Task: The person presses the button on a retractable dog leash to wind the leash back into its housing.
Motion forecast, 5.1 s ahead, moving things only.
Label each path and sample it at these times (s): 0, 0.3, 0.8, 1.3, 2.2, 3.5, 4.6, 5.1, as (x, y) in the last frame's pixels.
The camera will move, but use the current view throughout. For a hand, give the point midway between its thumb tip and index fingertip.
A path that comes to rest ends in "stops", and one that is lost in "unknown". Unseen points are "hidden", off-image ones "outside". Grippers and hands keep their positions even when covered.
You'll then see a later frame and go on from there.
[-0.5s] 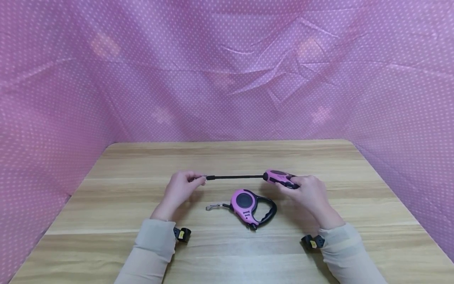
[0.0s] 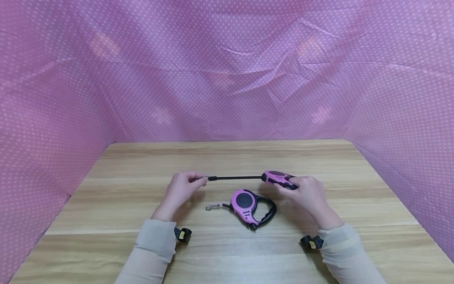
pink and black retractable dog leash: (279, 179) (280, 179) (278, 180) (278, 180) (277, 180) (273, 182) (269, 184) (267, 184)
left hand: (204, 178) (204, 178) (207, 179) (206, 178) (208, 180) (213, 183) (216, 184) (217, 186)
right hand: (280, 189) (280, 189) (279, 190) (279, 190) (278, 191) (276, 193) (274, 196) (272, 197)

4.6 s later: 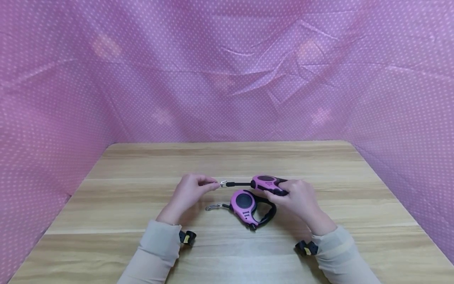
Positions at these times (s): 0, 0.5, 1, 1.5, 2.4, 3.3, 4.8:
pink and black retractable dog leash: (269, 184) (267, 185) (266, 185) (264, 186) (263, 186) (261, 187) (257, 176)
right hand: (274, 196) (272, 197) (270, 198) (269, 200) (268, 200) (265, 200) (258, 190)

